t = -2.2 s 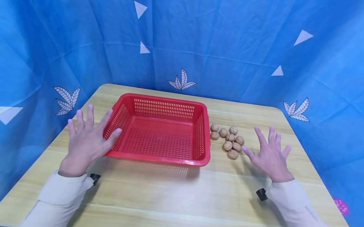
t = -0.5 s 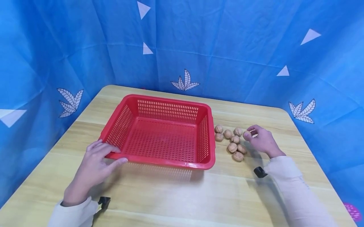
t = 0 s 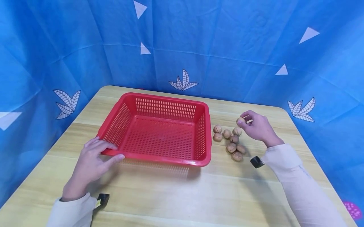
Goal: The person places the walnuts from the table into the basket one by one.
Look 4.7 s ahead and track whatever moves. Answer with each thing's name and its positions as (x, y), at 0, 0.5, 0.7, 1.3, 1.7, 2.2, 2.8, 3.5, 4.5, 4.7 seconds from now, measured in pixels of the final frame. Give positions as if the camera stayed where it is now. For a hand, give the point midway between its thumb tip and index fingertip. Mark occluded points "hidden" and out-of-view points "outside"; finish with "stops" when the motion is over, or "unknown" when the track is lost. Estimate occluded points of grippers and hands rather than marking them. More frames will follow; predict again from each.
walnut: (241, 122) (225, 112) (220, 111) (203, 109) (192, 111) (174, 153) stops
right hand: (238, 119) (221, 111) (217, 109) (199, 108) (188, 111) (186, 112) (203, 111) (221, 115) (234, 129) (234, 129)

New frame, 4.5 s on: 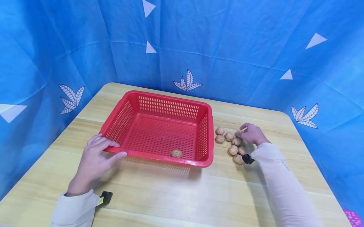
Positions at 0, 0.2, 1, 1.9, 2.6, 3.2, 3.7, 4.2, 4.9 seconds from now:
walnut: (239, 134) (239, 134) (239, 128) (229, 118) (217, 112) (203, 112) (194, 113) (187, 121) (131, 148)
right hand: (237, 131) (236, 132) (236, 127) (226, 116) (213, 111) (199, 110) (189, 111) (186, 112) (197, 110)

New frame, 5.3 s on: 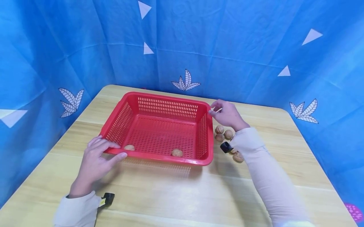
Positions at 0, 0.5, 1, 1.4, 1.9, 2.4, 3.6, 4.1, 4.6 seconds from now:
walnut: (229, 134) (229, 134) (229, 134) (228, 134) (229, 132) (230, 126) (223, 114) (217, 113) (208, 112)
right hand: (208, 110) (222, 115) (226, 125) (225, 132) (225, 132) (226, 125) (219, 114) (212, 112) (203, 112)

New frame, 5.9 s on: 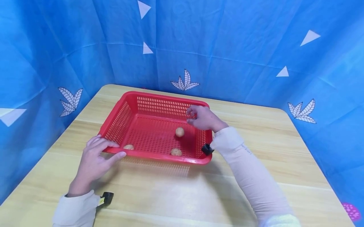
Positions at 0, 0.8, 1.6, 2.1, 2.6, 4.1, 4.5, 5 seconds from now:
walnut: (218, 129) (218, 129) (218, 129) (218, 129) (218, 128) (216, 115) (213, 113) (206, 113)
right hand: (184, 119) (199, 113) (218, 120) (216, 124) (215, 126) (213, 111) (209, 110) (201, 112)

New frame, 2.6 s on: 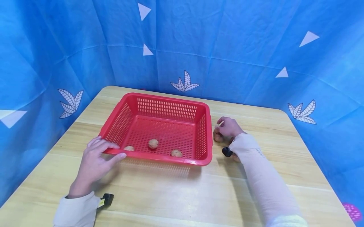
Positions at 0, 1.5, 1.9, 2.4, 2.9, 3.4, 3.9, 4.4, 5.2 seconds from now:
walnut: (218, 129) (216, 115) (212, 114) (206, 114) (197, 114) (189, 116) (187, 121) (191, 153) (191, 153)
right hand: (215, 127) (213, 112) (209, 111) (201, 113) (192, 112) (183, 115) (183, 118) (189, 114) (209, 114)

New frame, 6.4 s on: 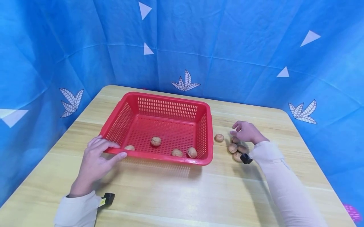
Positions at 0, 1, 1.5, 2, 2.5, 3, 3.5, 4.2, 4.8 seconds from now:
walnut: (235, 139) (234, 139) (232, 133) (227, 127) (219, 120) (213, 116) (206, 117) (195, 117) (191, 118)
right hand: (230, 131) (229, 133) (228, 128) (222, 122) (214, 116) (208, 113) (200, 114) (189, 114) (186, 114)

